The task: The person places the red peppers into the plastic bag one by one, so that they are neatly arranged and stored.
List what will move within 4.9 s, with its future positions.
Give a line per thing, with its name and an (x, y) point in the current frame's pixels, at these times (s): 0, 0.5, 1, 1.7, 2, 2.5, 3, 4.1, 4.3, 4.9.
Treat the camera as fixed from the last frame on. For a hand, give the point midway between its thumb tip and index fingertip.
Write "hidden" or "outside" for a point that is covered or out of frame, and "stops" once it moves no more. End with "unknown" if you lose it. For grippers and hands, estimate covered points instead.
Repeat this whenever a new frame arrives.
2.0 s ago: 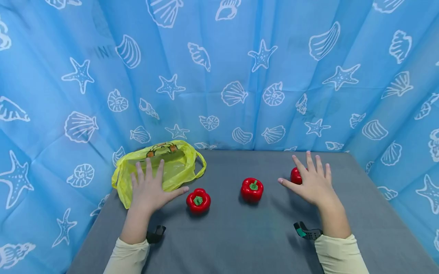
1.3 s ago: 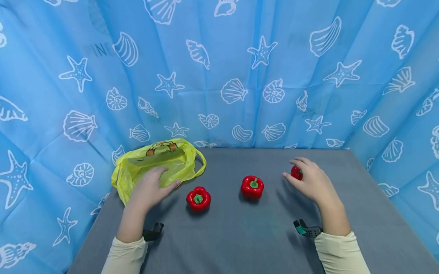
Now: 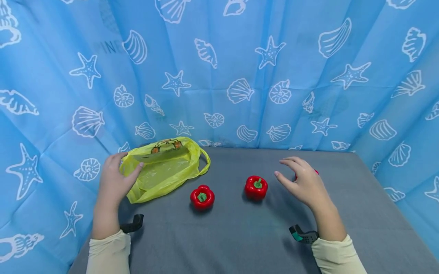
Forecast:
red bell pepper: (202, 197) (202, 197) (202, 197) (202, 197) (202, 197) (202, 197) (202, 197) (202, 198) (200, 198) (183, 192)
left hand: (139, 159) (133, 159) (129, 159) (131, 163) stops
right hand: (282, 170) (270, 173) (254, 180) (226, 192) (215, 194) (207, 194) (205, 195) (204, 196) (203, 196) (186, 190)

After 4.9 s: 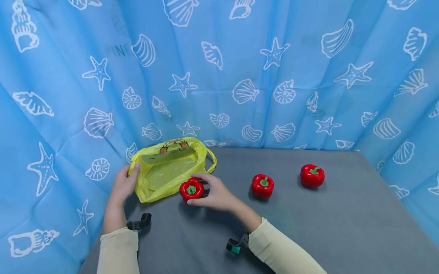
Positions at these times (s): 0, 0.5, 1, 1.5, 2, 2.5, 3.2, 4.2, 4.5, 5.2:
red bell pepper: (191, 190) (170, 180) (163, 171) (156, 172) (152, 172) stops
right hand: (195, 188) (172, 179) (164, 171) (159, 172) (155, 172) (157, 169) (188, 186) (241, 171) (257, 168) (269, 173)

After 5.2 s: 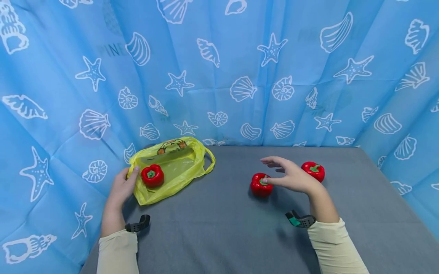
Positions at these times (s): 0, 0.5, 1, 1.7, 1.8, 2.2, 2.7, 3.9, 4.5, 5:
red bell pepper: (261, 185) (261, 185) (261, 185) (261, 185) (261, 185) (262, 184) (261, 184) (255, 185) (246, 182) (234, 178)
right hand: (268, 172) (271, 174) (270, 179) (270, 182) (270, 182) (268, 184) (263, 184) (256, 185) (248, 182) (235, 178)

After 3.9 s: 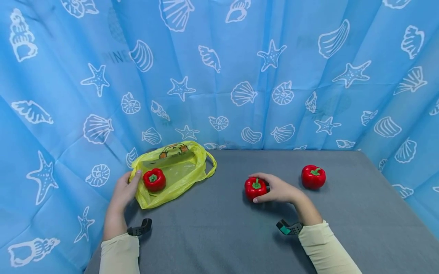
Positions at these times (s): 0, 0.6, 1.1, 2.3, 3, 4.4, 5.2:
red bell pepper: (256, 188) (248, 185) (236, 181) (203, 171) (184, 164) (173, 172) (174, 172)
right hand: (257, 188) (249, 185) (236, 181) (203, 170) (183, 164) (174, 171) (190, 167)

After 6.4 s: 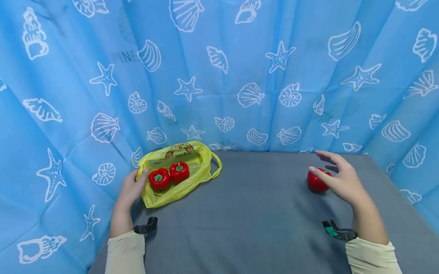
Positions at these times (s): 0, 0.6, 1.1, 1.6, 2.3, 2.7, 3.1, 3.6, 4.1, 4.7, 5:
right hand: (317, 160) (336, 166) (336, 171) (331, 173) (326, 175) stops

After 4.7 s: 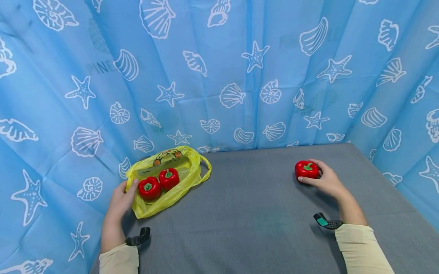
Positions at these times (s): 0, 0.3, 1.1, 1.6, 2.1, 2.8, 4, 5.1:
red bell pepper: (307, 171) (306, 171) (305, 171) (305, 172) (304, 171) (302, 172) (298, 171) (291, 172)

